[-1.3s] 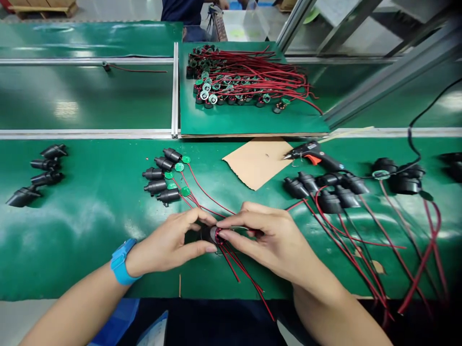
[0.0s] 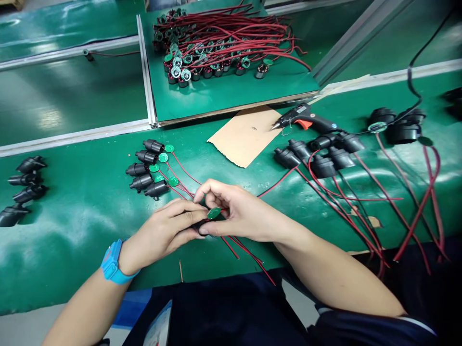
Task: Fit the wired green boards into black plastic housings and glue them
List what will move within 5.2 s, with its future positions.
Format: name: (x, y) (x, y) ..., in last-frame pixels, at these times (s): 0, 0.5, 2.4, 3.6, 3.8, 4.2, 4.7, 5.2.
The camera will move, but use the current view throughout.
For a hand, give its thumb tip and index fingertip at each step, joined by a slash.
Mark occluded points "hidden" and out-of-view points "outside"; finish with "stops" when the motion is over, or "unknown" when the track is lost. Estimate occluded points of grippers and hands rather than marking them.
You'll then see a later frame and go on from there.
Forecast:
black plastic housing: (200, 227) (192, 219) hidden hidden hidden hidden hidden hidden
black plastic housing: (30, 194) hidden (76, 183) (161, 225) (157, 237) (164, 231) (172, 226) (188, 226)
green board with coil and red wires: hidden hidden (263, 70) (201, 221) (195, 226) (194, 223) (200, 209) (209, 223)
left hand: (202, 232)/(211, 217) (197, 230)/(187, 206) (75, 187)/(66, 175) (184, 232)/(190, 210) (196, 241)/(180, 228) (199, 231)/(181, 217) (203, 231)/(179, 207) (217, 239)/(201, 225)
right hand: (201, 231)/(196, 205) (201, 245)/(198, 214) (267, 73)/(260, 66) (199, 236)/(179, 208) (202, 228)/(195, 218) (192, 222)/(194, 217) (205, 209)/(201, 205) (199, 224)/(199, 226)

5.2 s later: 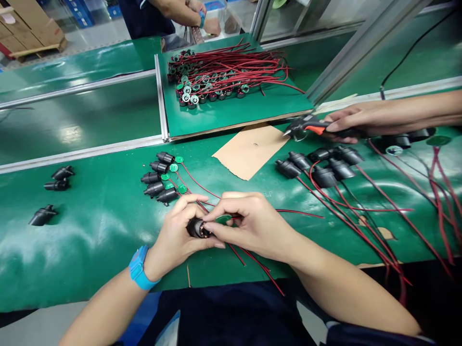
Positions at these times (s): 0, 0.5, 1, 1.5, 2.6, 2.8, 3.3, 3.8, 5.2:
black plastic housing: (196, 228) (202, 225) (205, 225) (207, 225) (275, 207) (424, 173) (376, 140) hidden hidden
black plastic housing: (57, 185) (57, 185) (57, 185) (57, 185) (57, 185) (68, 184) (90, 181) (110, 178) (185, 222)
green board with coil and red wires: (214, 224) (224, 210) (217, 216) (217, 209) (290, 214) outside hidden hidden hidden
left hand: (222, 242)/(207, 227) (214, 238)/(218, 216) (213, 236)/(217, 218) (210, 228)/(212, 214) (191, 232)/(177, 183) unknown
right hand: (206, 224)/(206, 226) (227, 210)/(218, 207) (224, 223)/(206, 205) (209, 226)/(199, 206) (290, 223)/(286, 206) (428, 186)/(455, 178) (375, 151)/(391, 140) (281, 113)/(279, 110) (197, 256)/(202, 225)

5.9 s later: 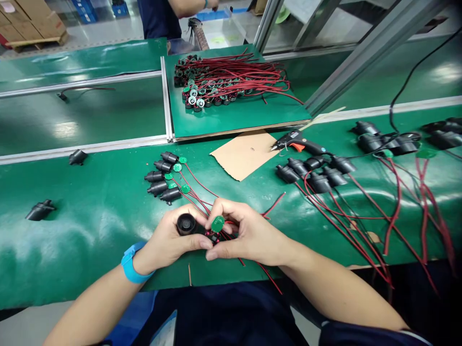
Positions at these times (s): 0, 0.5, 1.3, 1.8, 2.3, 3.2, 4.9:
black plastic housing: (186, 225) (189, 221) (200, 222) (204, 222) (213, 222) (218, 230) (203, 234)
green board with coil and red wires: (217, 226) (242, 210) (218, 225) (216, 213) (216, 214) (216, 220) (213, 223)
left hand: (214, 244)/(205, 229) (211, 239)/(204, 223) (210, 238)/(210, 219) (210, 236)/(213, 218) (211, 239)/(220, 218) (213, 236)/(215, 227) (206, 252)/(197, 234)
right hand: (204, 262)/(214, 231) (219, 226)/(228, 206) (200, 245)/(208, 221) (210, 232)/(204, 209) (221, 213)/(208, 206) (217, 232)/(203, 215) (216, 239)/(209, 223)

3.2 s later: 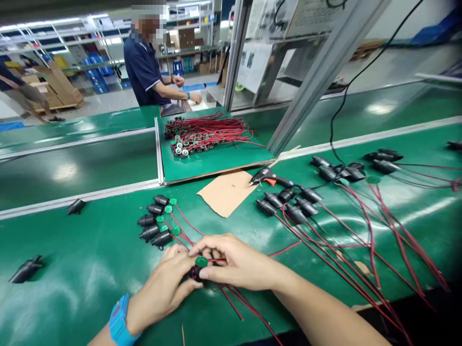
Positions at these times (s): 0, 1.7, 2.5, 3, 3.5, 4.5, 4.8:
black plastic housing: (195, 273) (189, 282) hidden hidden hidden hidden hidden
black plastic housing: (27, 270) (27, 270) (27, 270) (24, 272) (103, 217) (146, 243) (169, 264)
green board with coil and red wires: hidden hidden hidden hidden hidden (206, 210) (223, 260)
left hand: (202, 281)/(204, 270) (192, 301)/(180, 279) (189, 291)/(185, 244) (45, 261)/(33, 268) (99, 218)/(103, 212) (155, 248)/(160, 226) (181, 269)/(177, 250)

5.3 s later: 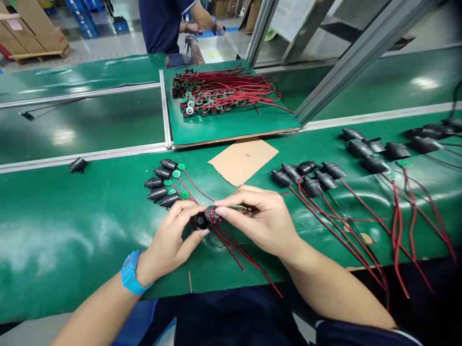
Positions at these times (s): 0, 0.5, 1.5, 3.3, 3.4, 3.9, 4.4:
black plastic housing: (78, 165) (78, 165) (78, 165) (87, 168) (100, 165) (159, 198) (176, 210)
green board with coil and red wires: hidden hidden hidden hidden hidden (185, 107) (179, 192)
left hand: (204, 230)/(208, 210) (206, 233)/(211, 212) (210, 231)/(209, 214) (105, 163)/(86, 161) (121, 162)/(106, 158) (171, 187)/(167, 192) (171, 188)/(186, 192)
right hand: (216, 209)/(214, 206) (219, 212)/(210, 204) (214, 225)/(205, 205) (318, 145)/(326, 141) (269, 138)/(271, 135) (187, 114)/(183, 112) (182, 197)/(180, 188)

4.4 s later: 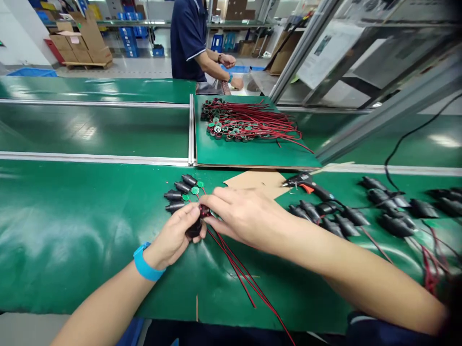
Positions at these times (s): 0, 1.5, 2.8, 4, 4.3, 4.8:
black plastic housing: (193, 227) (229, 259) (228, 248) (206, 239) stops
green board with coil and red wires: (205, 210) (247, 260) (238, 245) (215, 229) (217, 230) (219, 230)
black hot glue gun with orange trigger: (304, 182) (304, 182) (304, 182) (307, 181) (313, 180) (293, 204)
left hand: (199, 206)/(209, 211) (239, 288)/(232, 259) (222, 257)/(233, 242) (215, 236)/(213, 224) (216, 236)/(214, 223) (221, 237)/(215, 225)
right hand: (208, 217)/(206, 207) (239, 263)/(230, 253) (226, 253)/(222, 235) (305, 186)/(316, 177) (307, 187)/(316, 181) (284, 209)/(290, 203)

